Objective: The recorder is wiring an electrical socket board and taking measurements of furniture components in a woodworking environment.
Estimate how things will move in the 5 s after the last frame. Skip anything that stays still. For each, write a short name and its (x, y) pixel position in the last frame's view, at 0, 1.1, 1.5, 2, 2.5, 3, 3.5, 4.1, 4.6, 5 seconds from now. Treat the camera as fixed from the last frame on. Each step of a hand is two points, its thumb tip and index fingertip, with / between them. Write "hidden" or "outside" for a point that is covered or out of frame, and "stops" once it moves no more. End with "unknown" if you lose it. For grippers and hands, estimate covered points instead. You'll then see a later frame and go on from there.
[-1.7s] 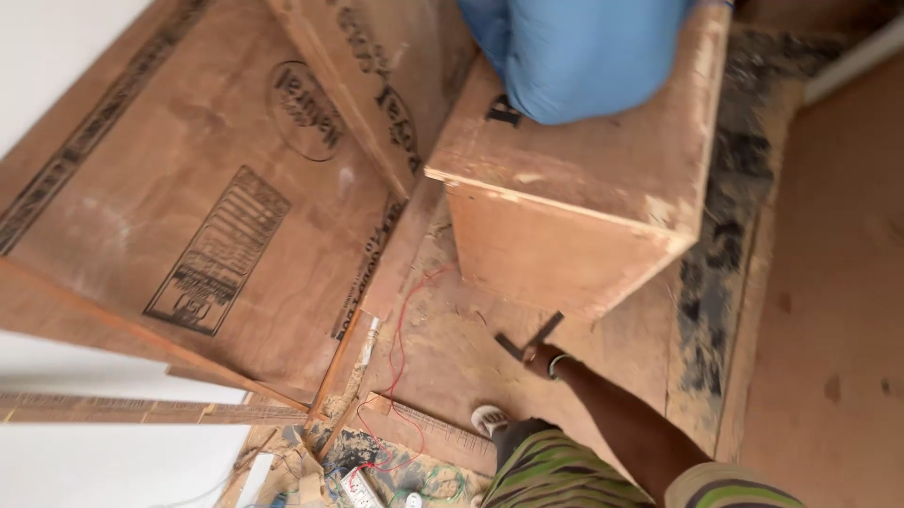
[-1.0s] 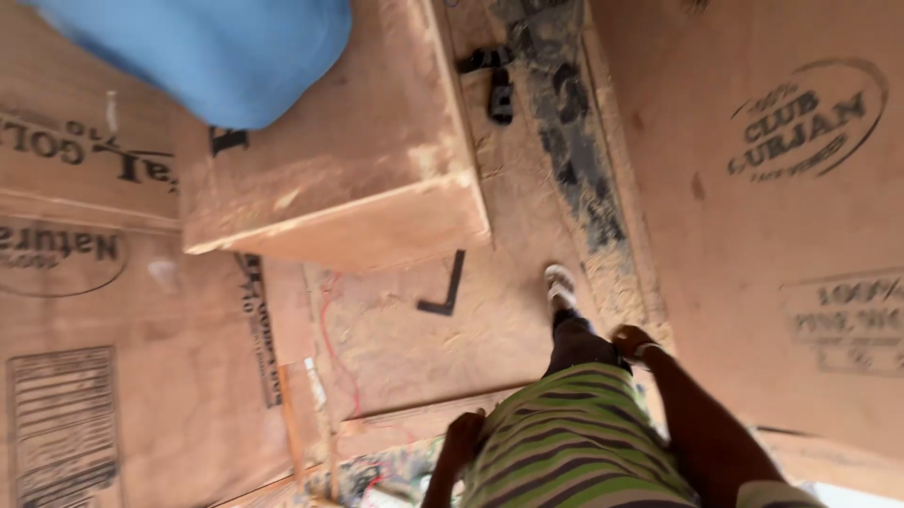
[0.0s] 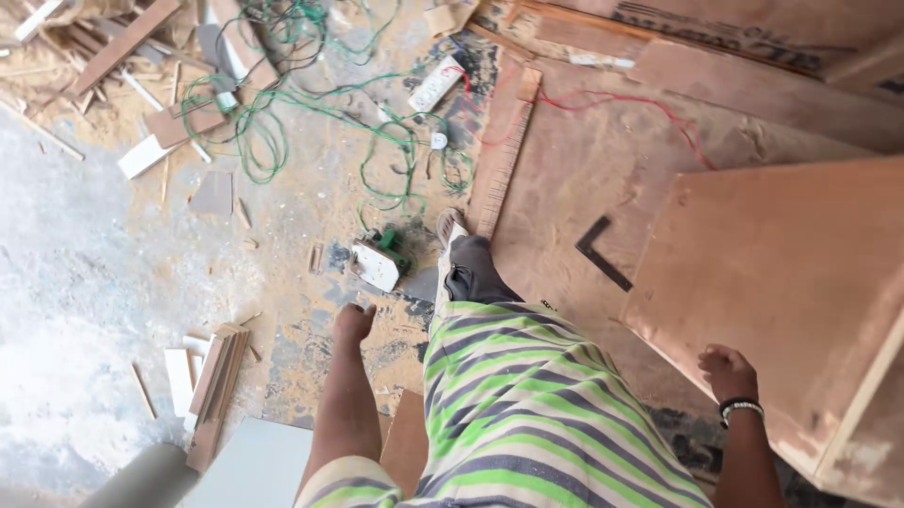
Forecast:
red electrical wire: (544, 102) (544, 102) (483, 103) (479, 100) (479, 98) (483, 99) (480, 98) (482, 100) (481, 95) (486, 92)
left hand: (376, 303)/(361, 308) (434, 126)/(425, 124) (439, 100)/(420, 83) stops
right hand: (705, 351)/(705, 348) (448, 83)/(444, 73) (440, 79)/(441, 76) (440, 82)/(442, 79) (440, 73)/(443, 72) (444, 80)/(448, 79) (440, 78)/(446, 74) (441, 79)/(445, 74) (449, 79)/(456, 71) (449, 76)/(454, 70)

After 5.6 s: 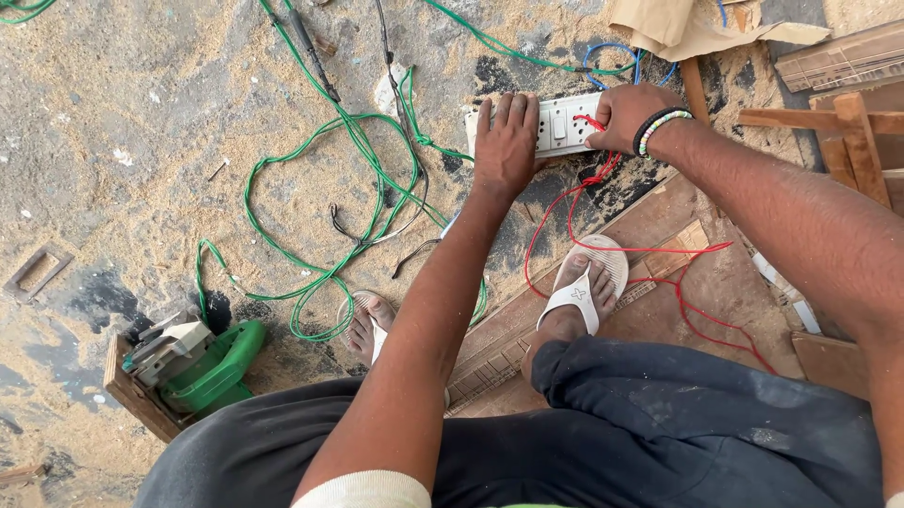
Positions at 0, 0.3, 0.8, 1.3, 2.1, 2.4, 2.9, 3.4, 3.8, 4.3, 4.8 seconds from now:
right hand: (591, 148)/(610, 126) (596, 143)/(613, 127) (591, 128)/(595, 115) (595, 131)/(597, 118) (593, 131)/(591, 118) (594, 133)/(594, 119) (593, 132)/(591, 118) (596, 135)/(595, 121) (601, 129)/(597, 122) (594, 143)/(614, 119) (589, 122)/(608, 117)

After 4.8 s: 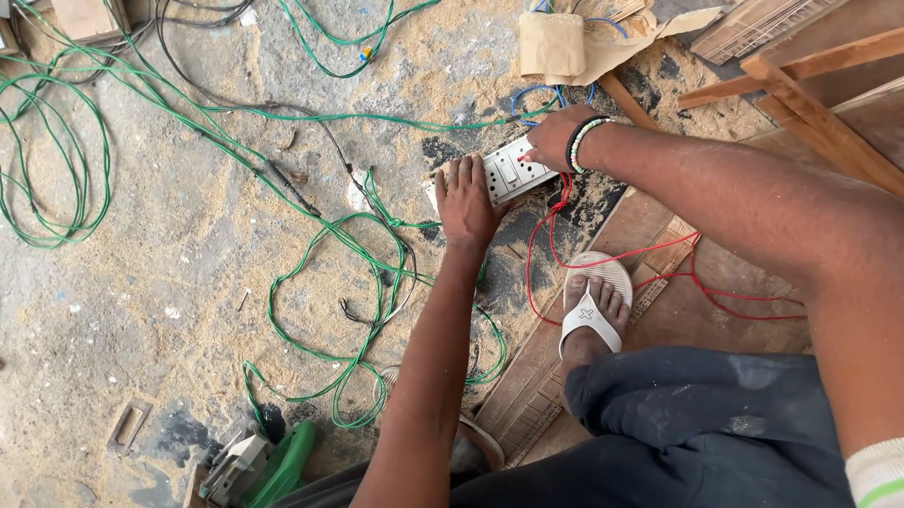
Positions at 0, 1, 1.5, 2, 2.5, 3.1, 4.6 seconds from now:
left hand: (514, 208)/(473, 155) (473, 177)/(437, 158) (451, 174)/(428, 166) (469, 188)/(440, 164) (470, 191)/(447, 173) stops
right hand: (525, 161)/(544, 149) (539, 139)/(551, 127) (540, 140)/(549, 128) (535, 135)/(540, 126) (534, 164)/(548, 155) (539, 148)/(549, 141) (557, 141)/(554, 126)

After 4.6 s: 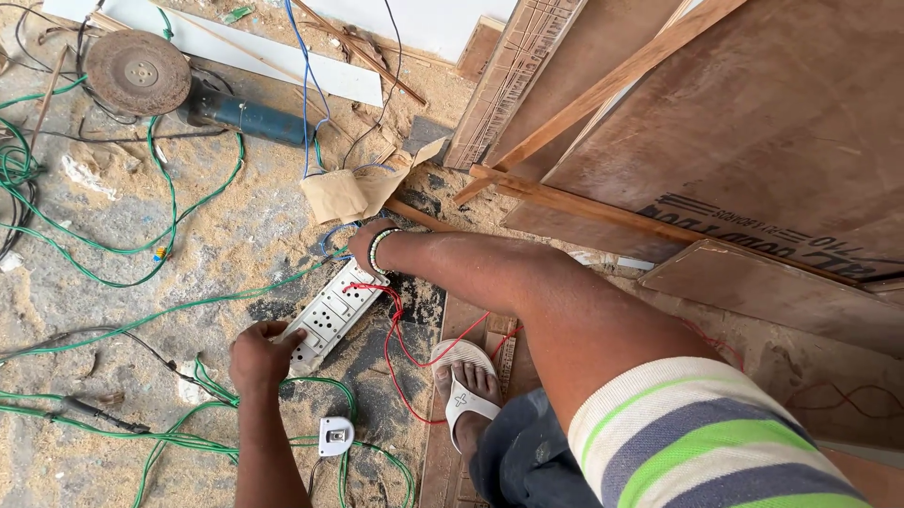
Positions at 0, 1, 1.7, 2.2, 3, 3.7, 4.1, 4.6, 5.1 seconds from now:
white tape measure: (335, 436) (335, 436) (364, 411) (304, 316) (361, 222) (359, 229) (363, 231) (340, 217) outside
white socket board: (331, 313) (342, 299) (340, 318) stops
left hand: (306, 334)/(284, 330) (313, 362)/(295, 368) (380, 397)/(356, 395) (273, 311)/(281, 314) (168, 347)/(176, 345) (180, 351)/(187, 350) (196, 340)/(205, 341) (216, 352)/(230, 355) outside
right hand: (373, 265)/(368, 253) (327, 231)/(332, 219) (279, 301)/(313, 289) (263, 305)/(295, 299) (368, 214)/(392, 207) (364, 226)/(390, 212) (366, 229)/(391, 216) (350, 228)/(357, 219) outside

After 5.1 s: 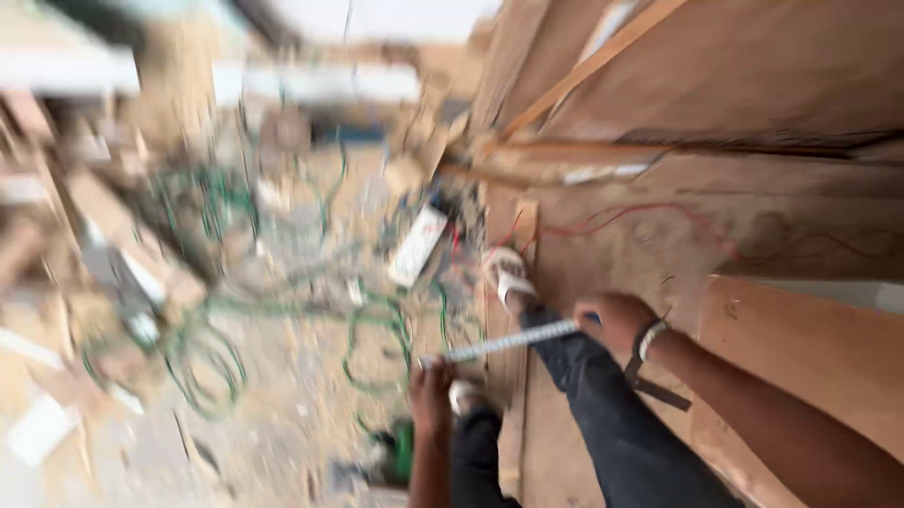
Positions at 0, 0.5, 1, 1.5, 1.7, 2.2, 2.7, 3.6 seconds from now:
white tape measure: (588, 320) outside outside outside outside outside outside outside
left hand: (433, 358)/(439, 359) (608, 489)/(605, 485) outside outside outside outside outside outside
right hand: (576, 320)/(581, 317) outside outside outside outside outside outside outside

